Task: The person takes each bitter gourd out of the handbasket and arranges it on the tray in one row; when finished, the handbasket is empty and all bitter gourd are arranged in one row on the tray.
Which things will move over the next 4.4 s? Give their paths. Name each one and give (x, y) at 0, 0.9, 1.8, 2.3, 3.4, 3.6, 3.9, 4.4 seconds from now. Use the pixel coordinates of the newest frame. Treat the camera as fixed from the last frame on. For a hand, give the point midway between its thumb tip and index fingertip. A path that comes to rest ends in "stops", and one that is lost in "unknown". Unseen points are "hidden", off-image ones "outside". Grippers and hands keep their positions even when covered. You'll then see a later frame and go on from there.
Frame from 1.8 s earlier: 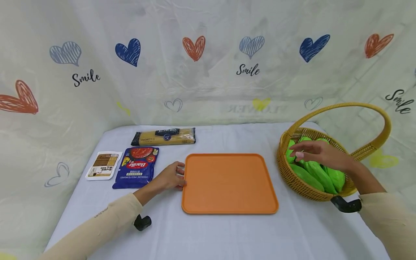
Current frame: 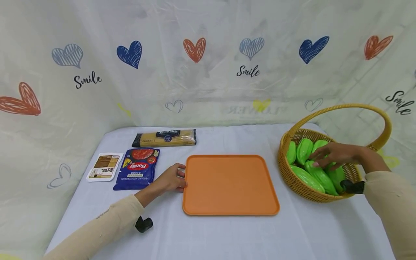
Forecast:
green bitter gourd: (321, 177) (321, 177) (323, 164) (319, 159) (284, 173) (276, 172) (264, 170) (249, 171)
right hand: (319, 163) (319, 167) (320, 150) (317, 144) (282, 159) (274, 159) (265, 157) (251, 158)

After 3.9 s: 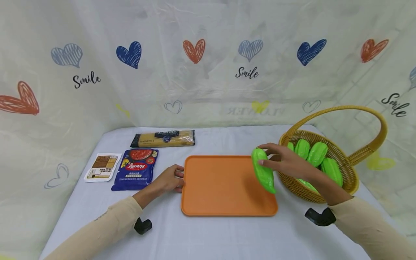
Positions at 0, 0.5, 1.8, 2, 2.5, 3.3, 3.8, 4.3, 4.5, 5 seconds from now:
green bitter gourd: (263, 170) (248, 171) (221, 171) (217, 170) (207, 169) (196, 168) stops
right hand: (264, 157) (250, 158) (224, 157) (219, 157) (210, 157) (201, 158) (200, 158) (206, 155) (212, 154) (239, 156)

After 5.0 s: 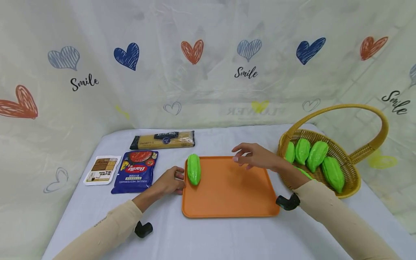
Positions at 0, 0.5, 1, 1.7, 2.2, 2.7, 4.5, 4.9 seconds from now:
green bitter gourd: (317, 155) (317, 155) (317, 155) (317, 155) (317, 155) (314, 158) (314, 164) (315, 163)
right hand: (239, 156) (273, 162) (304, 157) (317, 140) (327, 138) (324, 141) (319, 150) (318, 148)

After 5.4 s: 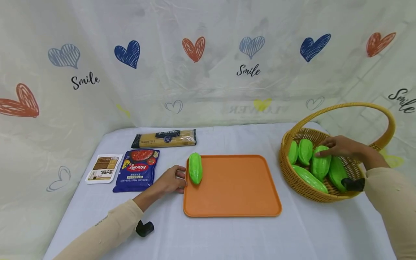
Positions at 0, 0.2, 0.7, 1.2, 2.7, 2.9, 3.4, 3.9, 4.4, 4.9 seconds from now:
green bitter gourd: (320, 162) (320, 163) (320, 159) (318, 156) (308, 159) (300, 162) (280, 167) (261, 167) (252, 166) (244, 167)
right hand: (324, 150) (324, 151) (321, 147) (323, 144) (312, 146) (303, 149) (282, 156) (264, 156) (254, 155) (245, 156)

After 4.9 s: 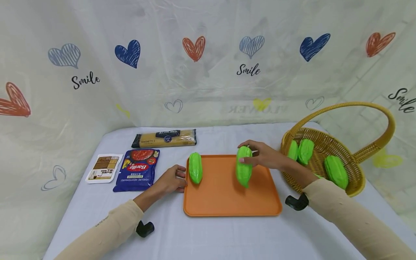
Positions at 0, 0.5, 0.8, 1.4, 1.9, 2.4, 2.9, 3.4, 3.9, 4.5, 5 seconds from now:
green bitter gourd: (244, 166) (236, 166) (230, 166) (225, 166) (219, 168) (213, 169) stops
right hand: (245, 155) (238, 154) (230, 154) (225, 154) (219, 155) (215, 156) (212, 156) (212, 155) (221, 152) (244, 156) (259, 159)

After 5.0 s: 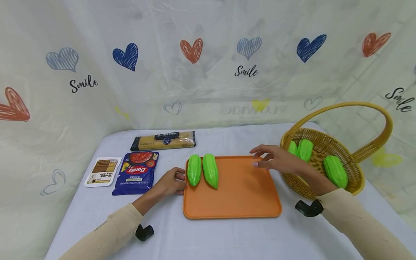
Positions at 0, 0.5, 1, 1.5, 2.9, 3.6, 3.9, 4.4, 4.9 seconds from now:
right hand: (258, 160) (282, 164) (305, 152) (310, 141) (309, 144) (314, 139) (316, 139) (314, 140) (314, 142)

